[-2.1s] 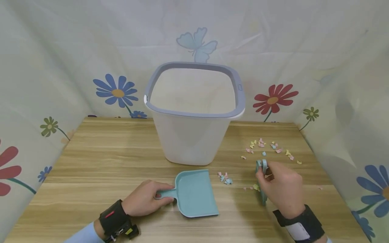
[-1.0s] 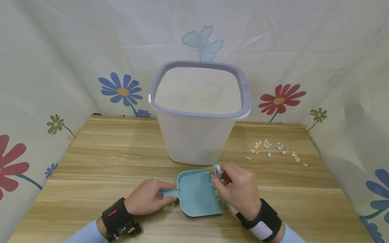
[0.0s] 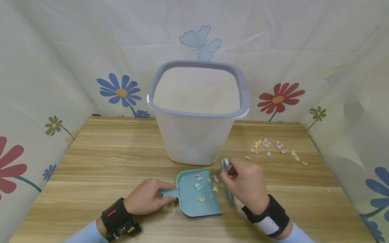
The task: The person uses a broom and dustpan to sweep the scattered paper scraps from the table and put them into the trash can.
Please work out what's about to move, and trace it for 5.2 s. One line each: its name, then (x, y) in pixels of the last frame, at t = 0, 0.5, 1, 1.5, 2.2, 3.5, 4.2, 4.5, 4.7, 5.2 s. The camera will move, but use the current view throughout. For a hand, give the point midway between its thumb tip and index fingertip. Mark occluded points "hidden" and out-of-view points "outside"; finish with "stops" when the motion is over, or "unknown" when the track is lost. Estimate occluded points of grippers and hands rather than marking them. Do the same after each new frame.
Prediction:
teal dustpan: (196, 193) (196, 193) (197, 193) (197, 193) (197, 193) (198, 192) (198, 160) (194, 132) (190, 105) (186, 69)
teal hand broom: (227, 181) (222, 176) (221, 182) (222, 182) (248, 188) stops
bunch of colored paper scraps: (201, 188) (194, 189) (195, 189) (195, 189) (195, 189) (197, 187) (194, 157) (180, 149) (178, 128) (177, 94)
left hand: (180, 191) (180, 191) (181, 191) (181, 191) (181, 190) (177, 186) (165, 159) (161, 136) (159, 116) (159, 85)
right hand: (228, 166) (231, 161) (226, 167) (232, 165) (265, 171) stops

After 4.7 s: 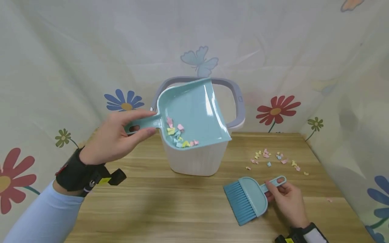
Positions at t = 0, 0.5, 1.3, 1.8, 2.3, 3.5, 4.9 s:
teal dustpan: (190, 115) (186, 83) (189, 80) (184, 76) (186, 109) (199, 203) (199, 207)
teal hand broom: (250, 198) (250, 199) (248, 197) (248, 197) (248, 197) (249, 197) (259, 183)
bunch of colored paper scraps: (179, 136) (178, 105) hidden hidden hidden hidden hidden
left hand: (161, 125) (162, 97) (167, 91) (163, 93) (158, 124) (180, 198) (184, 203)
right hand: (267, 180) (267, 181) (265, 179) (265, 180) (266, 180) (267, 181) (277, 169)

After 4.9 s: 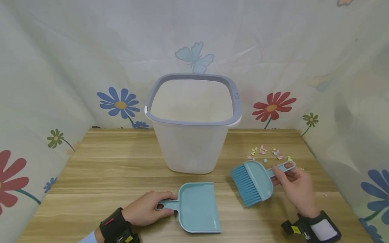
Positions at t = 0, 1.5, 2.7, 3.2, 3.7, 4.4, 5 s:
teal hand broom: (257, 181) (241, 178) (239, 190) (257, 172) (254, 178) (222, 192) (221, 187)
bunch of colored paper scraps: hidden hidden hidden (236, 191) (236, 191) (217, 197) (195, 199)
right hand: (274, 166) (247, 182) (250, 196) (267, 169) (258, 176) (223, 179) (233, 171)

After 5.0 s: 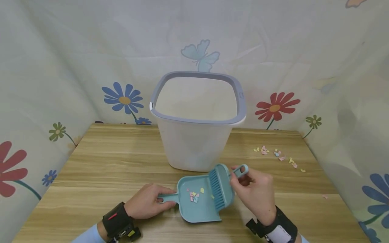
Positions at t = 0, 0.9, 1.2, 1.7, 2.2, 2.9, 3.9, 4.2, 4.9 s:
teal dustpan: (196, 199) (196, 198) (196, 198) (197, 207) (192, 199) (192, 200) (184, 184) (184, 171) (183, 91)
teal hand broom: (222, 185) (226, 180) (230, 177) (229, 177) (233, 184) (234, 186) (244, 192) stops
bunch of colored paper scraps: (196, 196) (195, 195) (196, 195) (197, 202) (191, 196) (190, 195) (182, 178) (183, 164) (178, 117)
left hand: (181, 196) (181, 195) (181, 195) (181, 200) (177, 194) (177, 194) (161, 179) (156, 168) (157, 105)
right hand: (235, 170) (240, 164) (246, 163) (244, 162) (237, 169) (243, 168) (259, 173) stops

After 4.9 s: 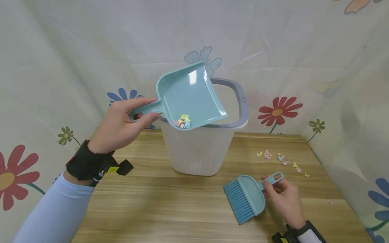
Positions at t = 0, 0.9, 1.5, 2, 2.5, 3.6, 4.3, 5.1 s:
teal dustpan: (188, 97) (195, 87) (184, 83) (188, 138) (193, 187) (192, 208) (192, 206) (194, 201)
teal hand broom: (248, 196) (245, 193) (245, 193) (245, 193) (246, 193) (266, 143) (259, 148) (238, 181)
left hand: (163, 110) (175, 96) (162, 103) (161, 148) (172, 187) (177, 200) (177, 200) (179, 195)
right hand: (264, 178) (261, 175) (262, 175) (262, 175) (263, 175) (279, 141) (266, 153) (250, 190)

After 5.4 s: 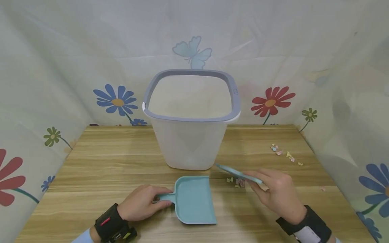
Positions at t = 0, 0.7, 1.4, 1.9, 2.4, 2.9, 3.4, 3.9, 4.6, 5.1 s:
teal dustpan: (193, 200) (196, 197) (197, 196) (193, 197) (191, 197) (191, 197) (192, 197) (192, 197) (179, 198) (158, 188)
teal hand broom: (235, 173) (253, 173) (220, 188) (231, 181) (242, 181) (217, 188) (228, 189) (217, 191) (237, 186) (242, 187)
bunch of colored paper scraps: (238, 182) (238, 182) (210, 194) (197, 202) (197, 202) (197, 200) (197, 200) (187, 205) (174, 205) (154, 196)
left hand: (178, 195) (181, 195) (181, 196) (178, 197) (176, 197) (176, 197) (176, 196) (176, 196) (165, 195) (141, 186)
right hand: (246, 175) (257, 163) (227, 170) (240, 164) (246, 165) (228, 170) (234, 171) (228, 172) (248, 167) (255, 167)

